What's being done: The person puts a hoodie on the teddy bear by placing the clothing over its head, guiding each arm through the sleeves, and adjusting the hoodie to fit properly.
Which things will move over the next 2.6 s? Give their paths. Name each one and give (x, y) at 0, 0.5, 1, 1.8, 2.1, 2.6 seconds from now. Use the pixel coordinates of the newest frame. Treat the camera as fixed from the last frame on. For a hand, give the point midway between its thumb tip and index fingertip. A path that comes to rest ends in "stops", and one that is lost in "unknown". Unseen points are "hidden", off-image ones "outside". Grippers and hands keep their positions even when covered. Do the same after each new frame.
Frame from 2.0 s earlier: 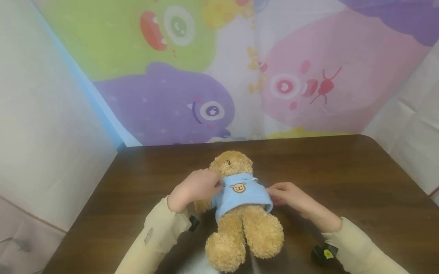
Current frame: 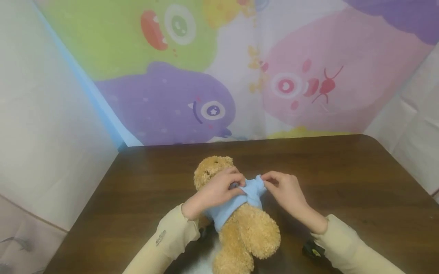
tan teddy bear: (232, 212) (235, 212) (239, 210) (241, 212) (245, 211) (248, 212)
small blue hoodie: (232, 202) (236, 199) (239, 200) (239, 202) (244, 198) (242, 196)
left hand: (241, 187) (236, 190) (260, 179) (253, 183) (243, 188) (229, 216)
right hand: (256, 179) (262, 175) (261, 177) (268, 173) (273, 176) (264, 189)

